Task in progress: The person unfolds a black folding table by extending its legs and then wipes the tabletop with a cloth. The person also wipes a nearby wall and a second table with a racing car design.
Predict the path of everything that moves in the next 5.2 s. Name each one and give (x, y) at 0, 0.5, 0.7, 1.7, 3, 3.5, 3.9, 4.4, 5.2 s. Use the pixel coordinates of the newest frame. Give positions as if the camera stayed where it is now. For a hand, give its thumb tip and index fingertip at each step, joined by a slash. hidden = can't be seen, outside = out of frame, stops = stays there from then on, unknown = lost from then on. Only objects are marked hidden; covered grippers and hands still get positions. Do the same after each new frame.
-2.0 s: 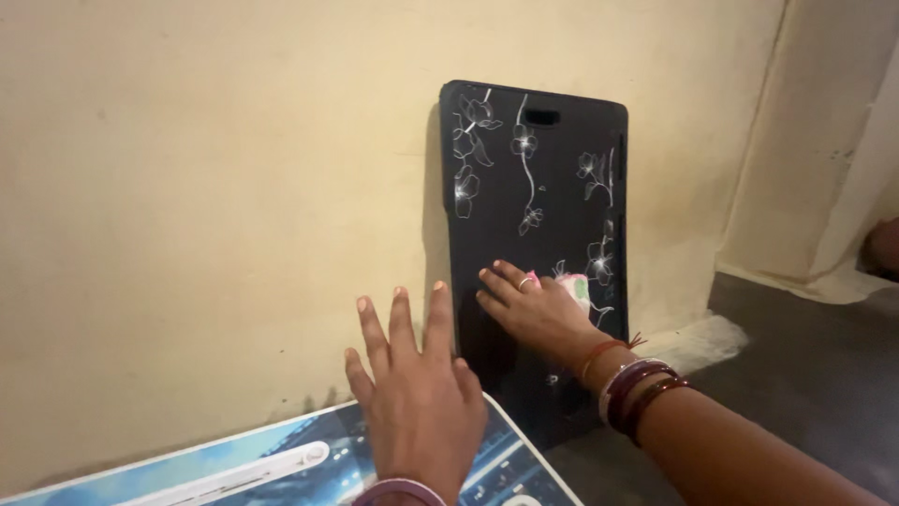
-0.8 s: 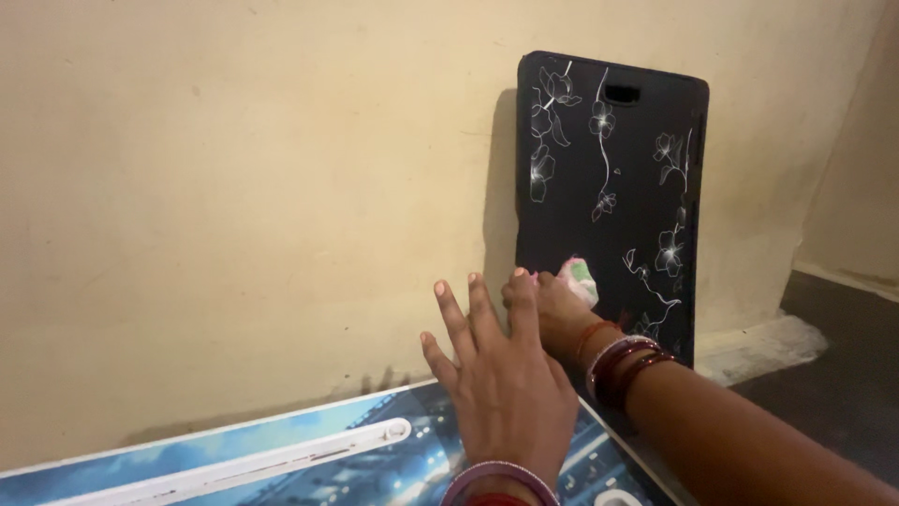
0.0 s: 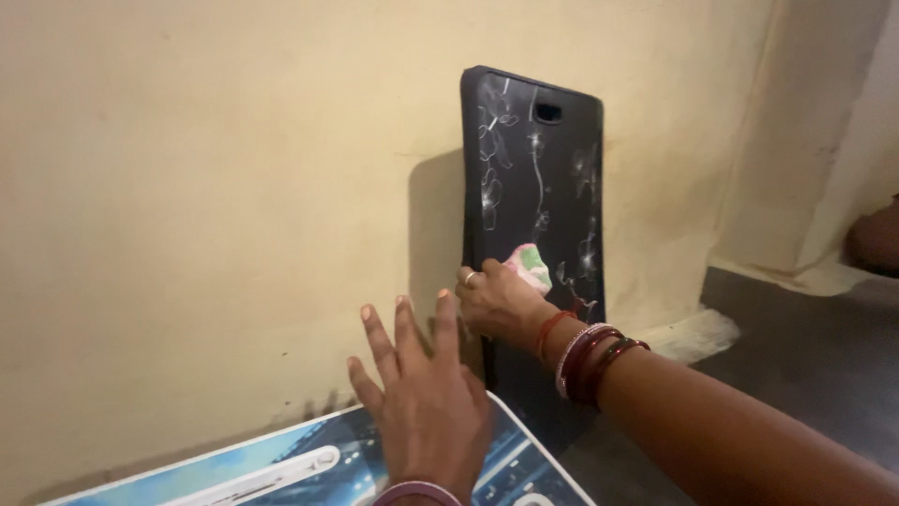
black folding table with floral print: (534, 253) (540, 256) (543, 261) (587, 303) (582, 388) (688, 450) outside outside hidden
pink and white cloth: (528, 268) (553, 230) (565, 231) (644, 257) (677, 382) (715, 393) outside outside outside
left hand: (459, 370)/(440, 280) (450, 376)/(434, 291) (451, 377)/(435, 294) (465, 394)/(466, 308) (497, 428)/(457, 346) (493, 362)/(476, 335) (627, 373)/(645, 359) (591, 332)/(626, 354) outside/(712, 288)
right hand: (485, 318)/(488, 305) (497, 292)/(501, 279) (509, 293)/(516, 284) (587, 334)/(578, 314) outside outside outside outside/(784, 495) outside

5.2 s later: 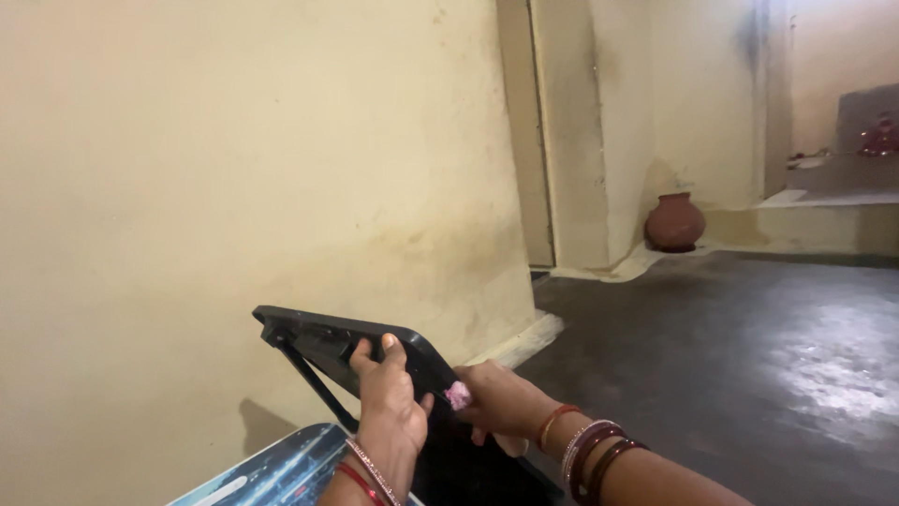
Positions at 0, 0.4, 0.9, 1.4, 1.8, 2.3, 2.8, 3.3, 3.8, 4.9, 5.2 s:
black folding table with floral print: (419, 415) (444, 400) (472, 386) (488, 384) (494, 373) (499, 371) (508, 363) (515, 357) (516, 359) (520, 350) (522, 349)
pink and white cloth: (462, 401) (500, 384) (559, 364) (591, 313) (568, 309) (547, 306) (539, 302) (541, 299) stops
left hand: (389, 335)/(364, 341) (432, 311)/(408, 312) (511, 300)/(465, 280) (565, 320)/(501, 266) (556, 322)/(493, 255) (532, 330)/(479, 258) (520, 316)/(475, 254) (520, 319)/(479, 250) (500, 323)/(488, 249) (487, 290)/(502, 257) (491, 286)/(504, 256)
right hand: (461, 411)/(456, 399) (497, 400)/(492, 391) (552, 376)/(553, 374) (572, 316)/(566, 237) (571, 300)/(568, 256) (554, 310)/(563, 251) (542, 299)/(556, 252) (543, 303)/(561, 252) (547, 306)/(560, 254) (549, 284)/(566, 247) (551, 291)/(567, 246)

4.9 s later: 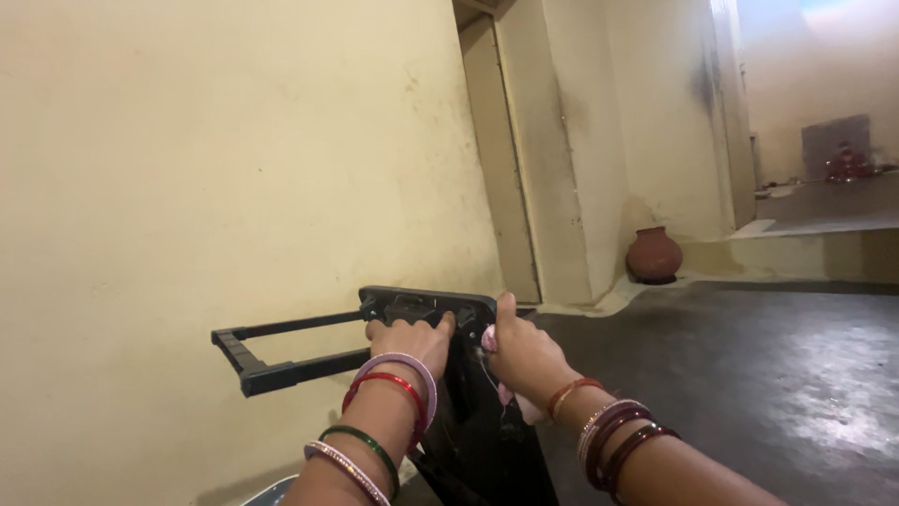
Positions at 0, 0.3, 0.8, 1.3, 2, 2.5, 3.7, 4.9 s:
black folding table with floral print: (466, 408) (469, 406) (464, 402) (477, 405) (480, 401) (485, 399) (504, 404) (574, 379)
pink and white cloth: (493, 351) (493, 352) (502, 345) (530, 345) (548, 370) (555, 367) (583, 394) (608, 306)
left hand: (429, 348)/(448, 315) (434, 344)/(449, 313) (457, 341)/(481, 301) (467, 328)/(498, 291) (480, 320)/(509, 282) (500, 314)/(516, 278) (520, 323)/(538, 285) (568, 301)/(571, 288)
right hand: (495, 339)/(512, 302) (498, 346)/(513, 301) (499, 346)/(519, 300) (514, 344)/(530, 327) (529, 377)/(536, 362) (540, 374)/(547, 348) (562, 397)/(567, 371) (615, 305)/(579, 274)

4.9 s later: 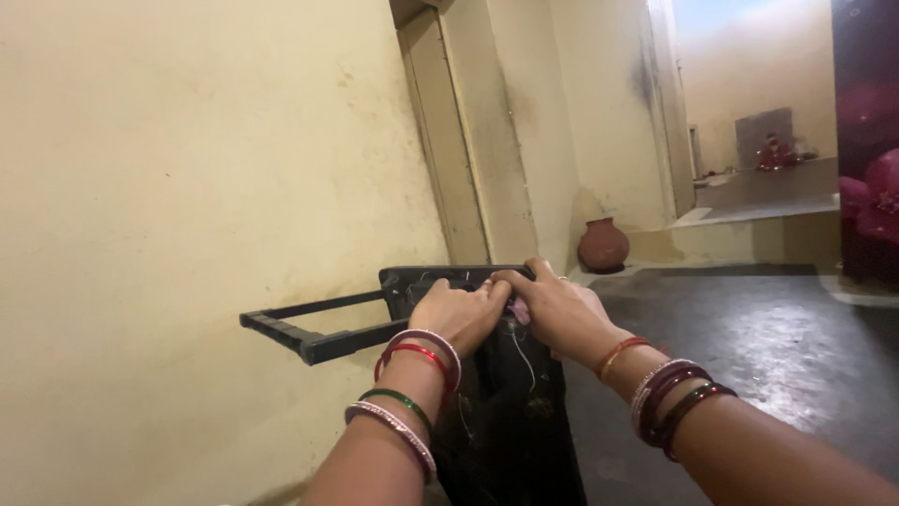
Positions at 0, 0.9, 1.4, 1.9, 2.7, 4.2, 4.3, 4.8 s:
black folding table with floral print: (489, 389) (485, 421) (484, 419) (487, 413) (484, 416) (477, 428) stops
pink and white cloth: (521, 311) (494, 319) (493, 311) (487, 307) (485, 309) (474, 318) stops
left hand: (485, 306)/(490, 292) (443, 396)/(463, 359) (438, 452)/(455, 420) outside/(471, 488) outside outside outside outside
right hand: (529, 310)/(492, 278) (476, 328)/(490, 292) (472, 317)/(492, 284) (464, 316)/(485, 281) (459, 318)/(480, 281) (451, 325)/(469, 287) stops

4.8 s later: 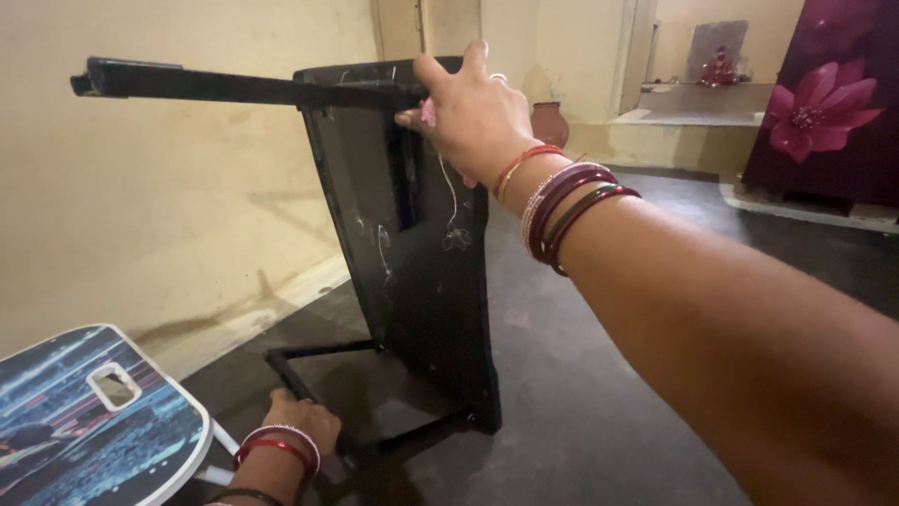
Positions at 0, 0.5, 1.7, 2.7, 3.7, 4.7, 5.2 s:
black folding table with floral print: (412, 245) (408, 245) (420, 253) (423, 246) (422, 235) (435, 223) (415, 224)
pink and white cloth: (428, 114) (424, 113) (424, 122) (480, 162) (485, 215) (514, 225) (523, 268)
left hand: (322, 433)/(320, 435) (310, 473)/(310, 458) (372, 169)/(406, 105) (416, 135)/(441, 97) (409, 135)/(438, 97) (370, 119)/(389, 78) (305, 117)/(328, 72)
right hand: (402, 120)/(427, 78) (396, 118)/(423, 76) (419, 113)/(417, 78) (472, 162)/(506, 89) (461, 208)/(478, 205) (506, 229)/(506, 228) (520, 266)/(524, 264)

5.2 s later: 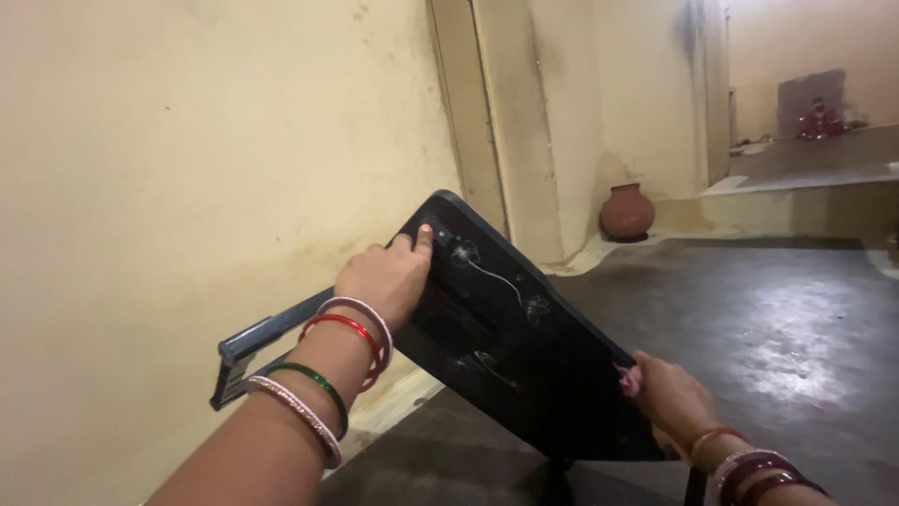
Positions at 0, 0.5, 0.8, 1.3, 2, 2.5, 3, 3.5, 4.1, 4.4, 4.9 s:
black folding table with floral print: (508, 349) (504, 347) (509, 349) (522, 338) (498, 343) (502, 339) (486, 341) (512, 321) (549, 282) (550, 300) (541, 329)
pink and white cloth: (631, 381) (662, 418) (669, 431) (683, 438) (617, 381) (581, 360) (564, 342) (574, 324) (616, 304) (617, 328) (613, 361)
left hand: (404, 269)/(421, 226) (382, 262)/(393, 226) (389, 261)/(397, 224) (404, 252)/(407, 225) (382, 267)/(385, 241) (384, 273)/(388, 238) (372, 299)/(386, 239) (393, 285)/(380, 250) (405, 292)/(408, 313) (409, 322)/(410, 343) (406, 358)/(407, 378)
right hand: (627, 381)/(631, 376) (661, 427)/(674, 400) (679, 454)/(682, 451) (686, 430)/(683, 450) (610, 350)/(632, 311) (596, 290)/(574, 320) (563, 304)/(562, 312) (584, 297)/(578, 295) (636, 268)/(636, 265) (631, 293)/(633, 288) (624, 328)/(630, 320)

